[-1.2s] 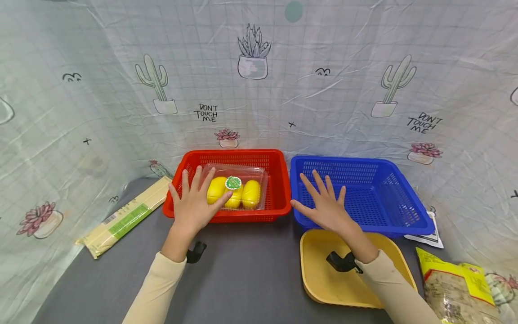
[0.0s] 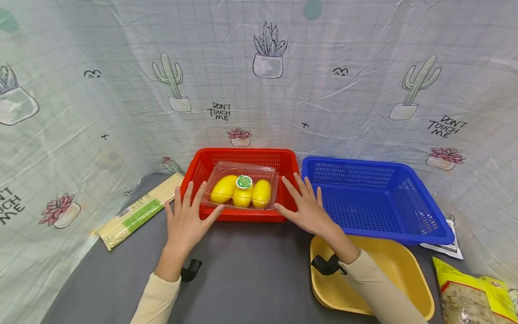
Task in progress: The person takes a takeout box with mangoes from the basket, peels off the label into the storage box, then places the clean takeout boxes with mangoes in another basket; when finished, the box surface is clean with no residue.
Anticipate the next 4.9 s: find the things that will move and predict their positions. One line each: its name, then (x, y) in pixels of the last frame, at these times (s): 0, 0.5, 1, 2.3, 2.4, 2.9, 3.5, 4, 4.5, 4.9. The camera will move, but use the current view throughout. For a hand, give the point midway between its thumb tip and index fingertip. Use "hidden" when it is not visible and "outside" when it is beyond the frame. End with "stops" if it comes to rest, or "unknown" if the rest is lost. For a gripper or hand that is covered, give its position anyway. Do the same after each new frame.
left hand: (210, 196) (200, 201) (188, 201) (191, 204) stops
right hand: (278, 192) (270, 190) (264, 190) (262, 182) (262, 182) stops

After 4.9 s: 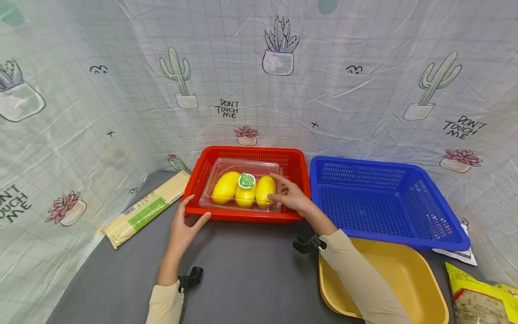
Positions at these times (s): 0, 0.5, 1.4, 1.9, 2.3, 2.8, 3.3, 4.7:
clear plastic takeout box with mangoes: (244, 185) (241, 183) (241, 179) (241, 179) (241, 179) (242, 183) (243, 189) (247, 215)
round green and white label: (247, 181) (247, 177) (249, 171) (250, 169) (252, 169) (253, 174) (255, 182) (260, 207)
right hand: (267, 186) (269, 183) (273, 179) (276, 178) (278, 178) (281, 184) (284, 191) (293, 216)

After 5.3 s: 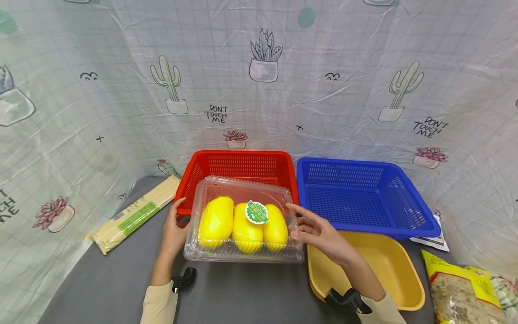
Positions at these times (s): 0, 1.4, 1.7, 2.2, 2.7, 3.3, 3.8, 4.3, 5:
clear plastic takeout box with mangoes: (244, 221) (245, 263) (242, 261) (242, 257) stops
round green and white label: (257, 212) (253, 251) (249, 250) stops
left hand: (188, 209) (191, 208) (190, 208) (190, 207) (190, 207) (190, 207) (189, 209) (187, 218) (204, 229)
right hand: (289, 220) (286, 253) (281, 252) (275, 253) (274, 252) (273, 253) (280, 252) (278, 249) (264, 249)

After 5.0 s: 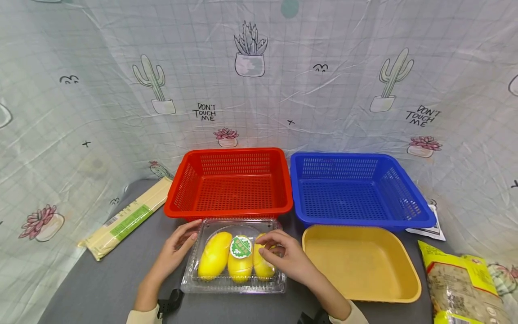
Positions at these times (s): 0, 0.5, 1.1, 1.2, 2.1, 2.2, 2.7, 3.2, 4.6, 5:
right hand: (256, 249) (246, 249) (242, 246) stops

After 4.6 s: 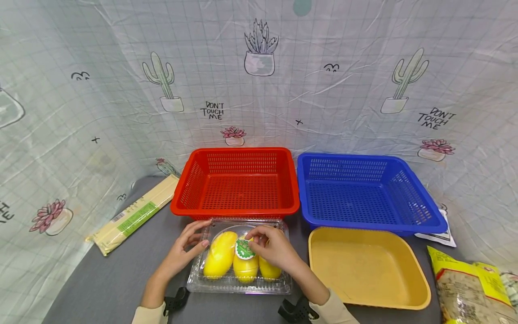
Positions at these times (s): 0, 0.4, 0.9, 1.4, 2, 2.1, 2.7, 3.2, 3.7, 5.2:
round green and white label: (245, 248) (245, 249) (249, 248) (260, 246) (279, 245) (282, 244) (300, 247) (319, 251) (337, 256) (344, 273)
right hand: (247, 244) (246, 244) (249, 242) (262, 241) (283, 240) (286, 240) (305, 242) (324, 246) (341, 252) (350, 265)

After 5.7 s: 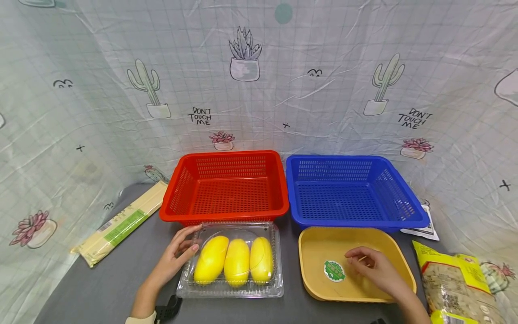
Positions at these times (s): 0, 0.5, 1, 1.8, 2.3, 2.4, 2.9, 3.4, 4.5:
clear plastic takeout box with mangoes: (232, 259) (232, 259) (232, 259) (232, 259) (234, 260) (233, 260) (234, 261) (238, 263) (245, 270)
left hand: (197, 238) (197, 238) (196, 238) (198, 240) (197, 242) (196, 242) (196, 244) (199, 247) (204, 247)
right hand: (348, 260) (358, 250) (362, 235) (362, 224) stops

